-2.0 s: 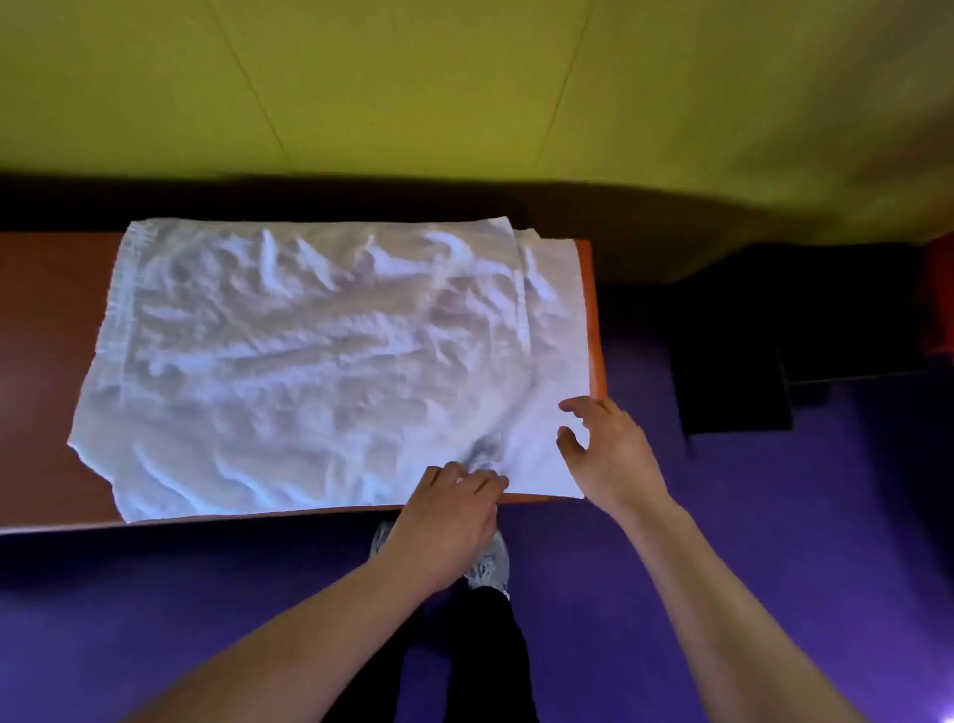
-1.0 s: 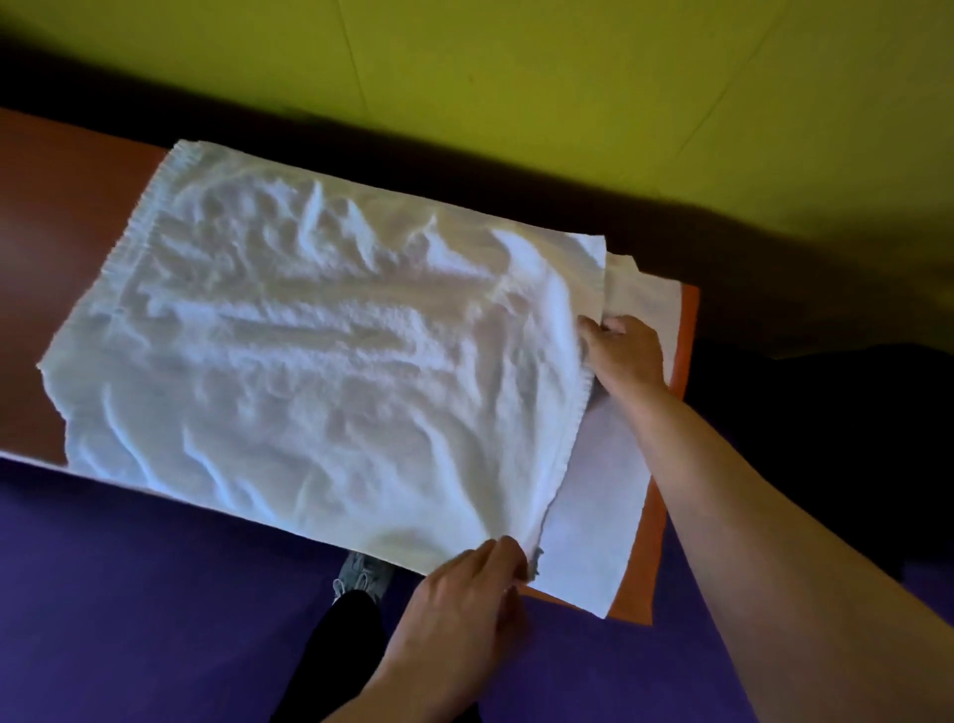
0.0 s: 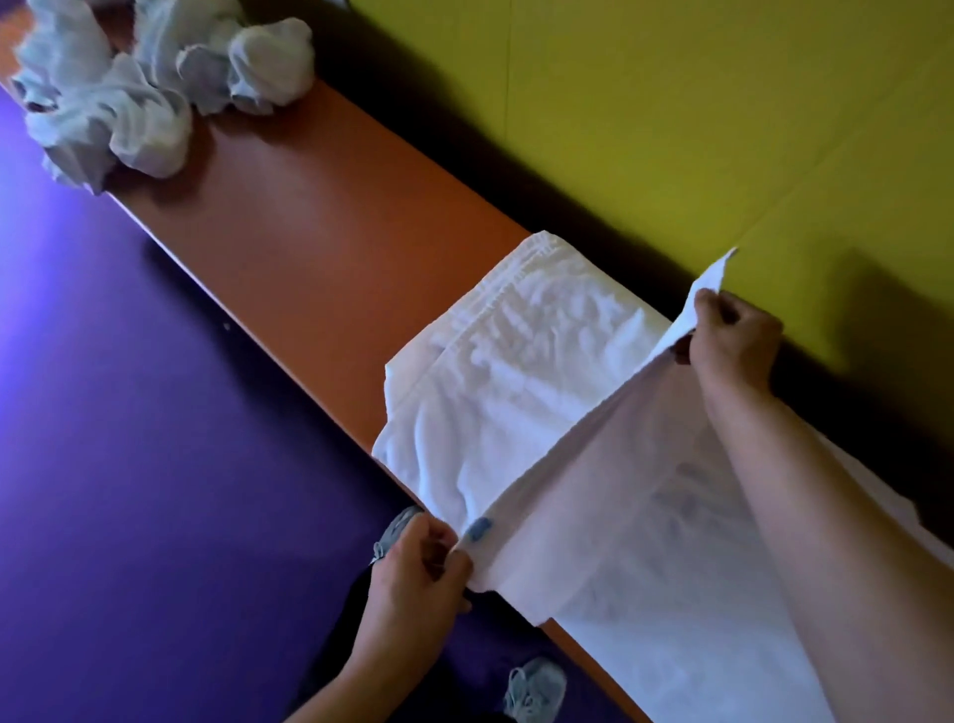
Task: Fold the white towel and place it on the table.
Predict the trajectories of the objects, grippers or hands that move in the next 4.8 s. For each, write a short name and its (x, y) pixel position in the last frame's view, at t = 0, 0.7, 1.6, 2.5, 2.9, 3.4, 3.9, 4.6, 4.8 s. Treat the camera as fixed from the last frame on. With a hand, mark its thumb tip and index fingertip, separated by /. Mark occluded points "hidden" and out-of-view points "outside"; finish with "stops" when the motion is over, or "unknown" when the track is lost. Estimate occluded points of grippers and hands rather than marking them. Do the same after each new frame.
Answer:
white towel: (559, 425) (504, 403) (510, 403) (567, 339) (582, 331) (580, 338) (550, 372) (521, 382) (488, 342)
left hand: (464, 554)/(458, 556) (361, 453)/(362, 447) (375, 450)/(370, 442) (514, 247)/(507, 258) (563, 226)/(546, 233) (492, 321)/(478, 316) (461, 338)/(443, 337) (450, 426)/(480, 401) (422, 380)/(445, 369)
right hand: (706, 294)/(693, 326) (552, 287)/(562, 280) (511, 577)/(504, 590) (698, 367)/(695, 369) (711, 334)/(707, 343) (629, 421)/(631, 436) (600, 456)/(600, 475) (575, 404)/(599, 389) (504, 335)/(529, 325)

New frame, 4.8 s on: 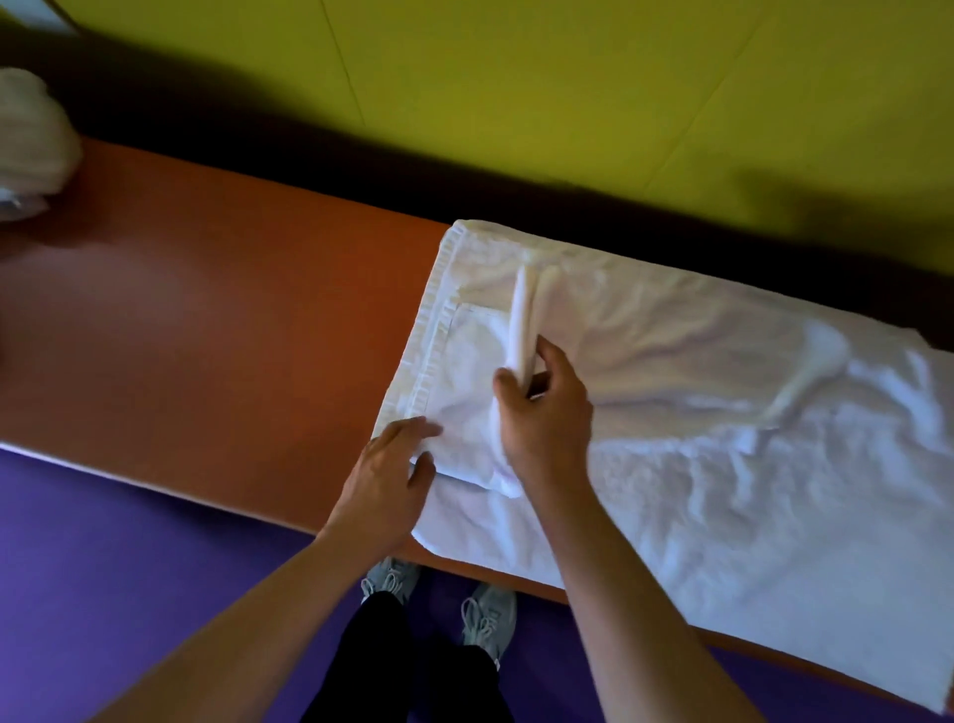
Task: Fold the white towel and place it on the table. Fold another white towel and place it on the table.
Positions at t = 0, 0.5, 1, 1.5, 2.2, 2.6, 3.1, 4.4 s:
white towel: (480, 380) (494, 389) (496, 401) (429, 366) (315, 275) (313, 274) (320, 266) (272, 223)
left hand: (424, 456)/(442, 429) (449, 454)/(425, 419) (459, 452)/(411, 430) (319, 397)/(297, 379) (178, 196)/(143, 158) (170, 265)/(154, 214) (171, 211)/(156, 194) (383, 405)/(390, 380)
right hand: (502, 369)/(521, 342) (514, 385)/(511, 359) (510, 329)/(521, 336) (427, 299)/(432, 268) (314, 250)/(334, 218) (281, 267)/(299, 219) (319, 221)/(330, 230) (421, 458)/(437, 424)

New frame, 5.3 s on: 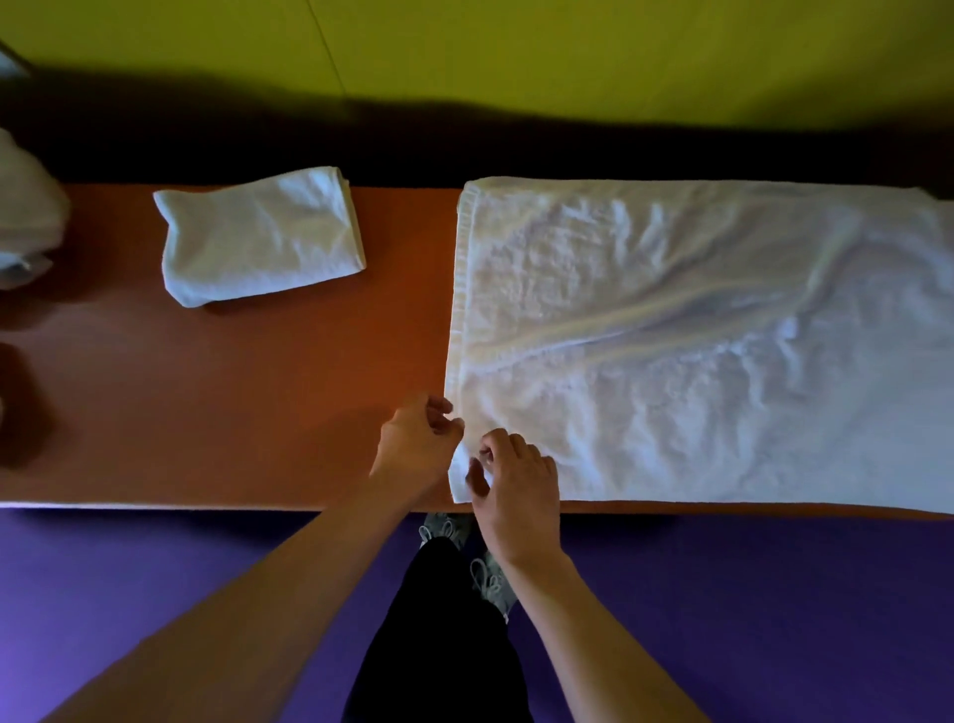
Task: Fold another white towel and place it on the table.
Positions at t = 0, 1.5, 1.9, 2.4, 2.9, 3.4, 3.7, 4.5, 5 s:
white towel: (701, 343) (675, 347) (711, 359) (719, 385) (709, 352) (721, 364) (728, 394) (726, 343) (709, 342)
left hand: (457, 418)/(450, 411) (589, 171)/(589, 175) (905, 134)/(888, 154) outside (775, 451)/(752, 431) (760, 516)/(757, 513) (769, 539)/(770, 524) (827, 225)/(800, 240) (761, 274)/(734, 263)
right hand: (471, 467)/(483, 457) (771, 443)/(763, 454) outside outside outside outside outside outside outside

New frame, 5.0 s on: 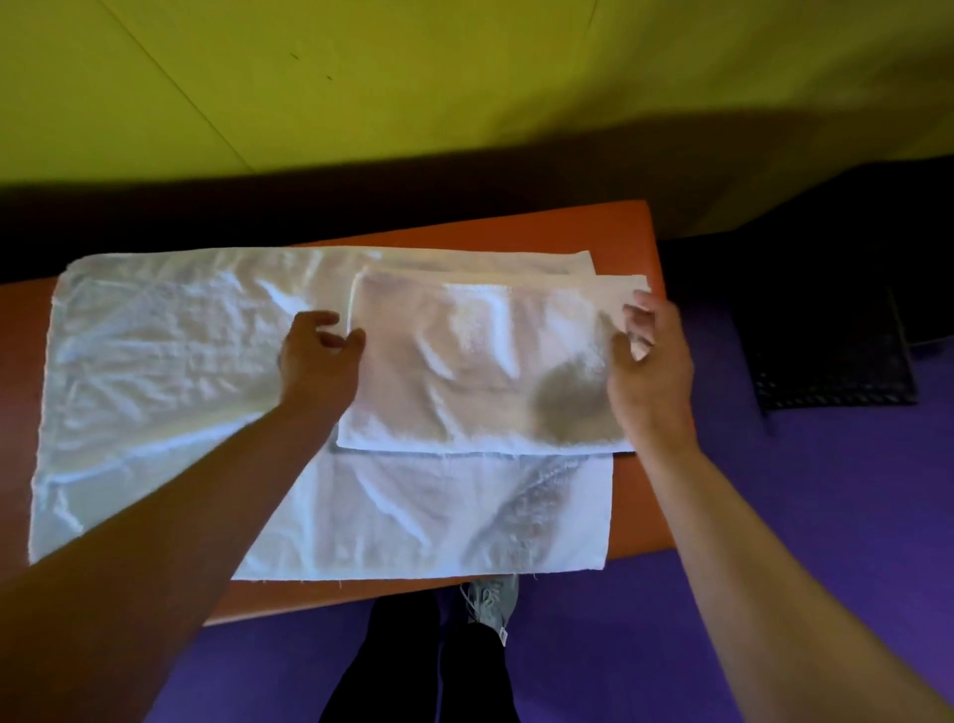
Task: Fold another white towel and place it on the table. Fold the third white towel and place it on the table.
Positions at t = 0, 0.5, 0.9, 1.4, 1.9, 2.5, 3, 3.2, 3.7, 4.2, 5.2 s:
white towel: (492, 362) (508, 359) (567, 338) (602, 363) (599, 363) (515, 412) (54, 575) outside outside outside outside
left hand: (359, 327)/(339, 317) (397, 386)/(380, 389) (614, 431)/(599, 400) (553, 411)/(537, 384) (580, 409)/(524, 392) (481, 443)/(475, 389) (45, 584)/(25, 503) outside outside outside (42, 470)/(20, 454)
right hand: (617, 335)/(629, 299) (503, 369)/(502, 341) (587, 324)/(600, 322) (654, 356)/(667, 310) (656, 349)/(684, 313) (557, 398)/(569, 247) (232, 454)/(230, 404) (73, 475)/(60, 395) outside outside (51, 614)/(48, 576)

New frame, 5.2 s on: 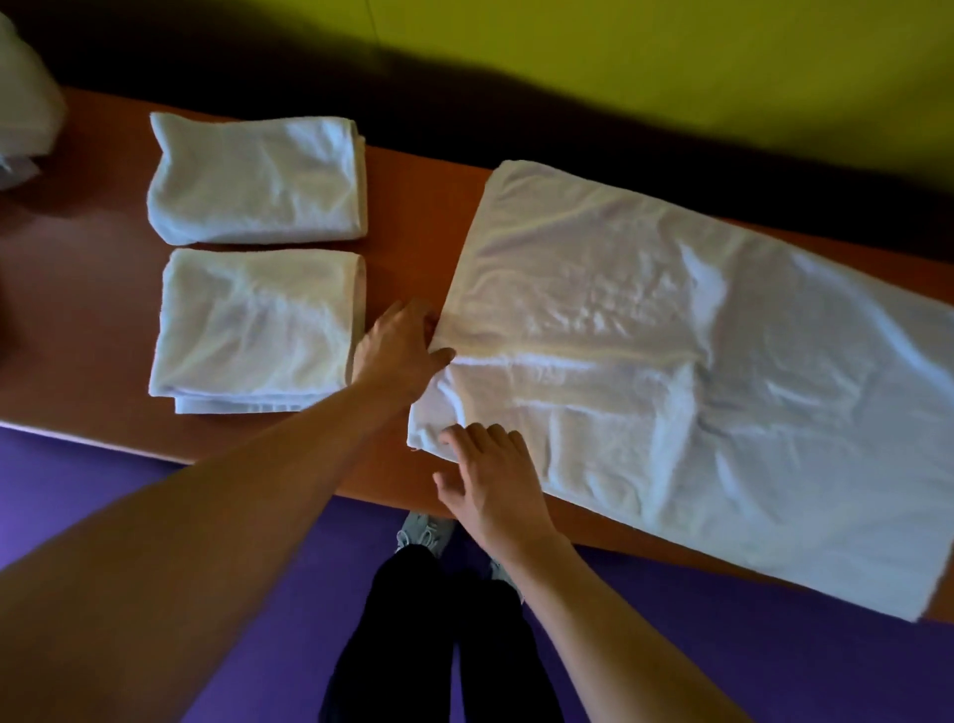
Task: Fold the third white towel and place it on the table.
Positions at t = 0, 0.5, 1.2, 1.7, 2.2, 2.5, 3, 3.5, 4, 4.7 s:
white towel: (686, 380) (699, 384) (631, 379) (644, 388) (685, 413) (653, 400) (663, 389) (660, 375) (668, 373) (681, 394)
left hand: (455, 346)/(434, 324) (473, 300)/(448, 287) (397, 165)/(390, 173) (515, 135)/(502, 134) (948, 241)/(918, 242) (897, 346)/(860, 330) (591, 540)/(568, 529) (594, 520)/(585, 508) (593, 527)/(589, 516) (603, 527)/(635, 513)
right hand: (438, 477)/(448, 444) (444, 460)/(455, 458) (491, 465)/(485, 495) (671, 509)/(664, 558) (931, 625)/(938, 631) (867, 587)/(858, 598) (853, 557)/(881, 541) (863, 341)/(865, 294) (813, 538)/(837, 541) (923, 555)/outside

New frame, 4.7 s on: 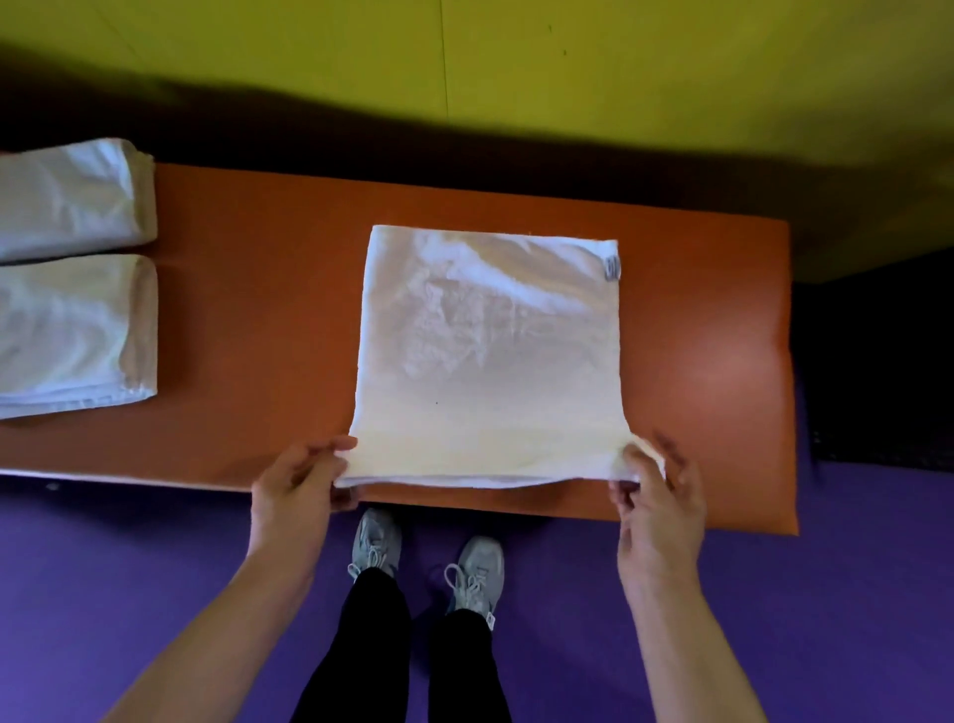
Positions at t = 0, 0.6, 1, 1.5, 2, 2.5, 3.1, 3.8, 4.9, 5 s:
white towel: (489, 358) (491, 300) (488, 294) (459, 305) (454, 294) (468, 319) (484, 342) (185, 320) (49, 352) (62, 360)
left hand: (337, 464)/(353, 444) (368, 226)/(367, 235) (378, 284)/(352, 282) (357, 312)/(348, 313) (457, 325)/(452, 291) (427, 344)/(413, 306) (450, 354)/(416, 323) (161, 372)/(126, 331) (21, 380)/(53, 412) (28, 386)/(48, 417)
right hand: (624, 450)/(648, 434) (622, 274)/(620, 252) (574, 284)/(590, 248) (466, 363)/(475, 314) (508, 341)/(501, 332) (505, 307)/(517, 316) (511, 343)/(532, 369) (206, 288)/(233, 278) (50, 335)/(117, 291) (61, 341)/(134, 306)

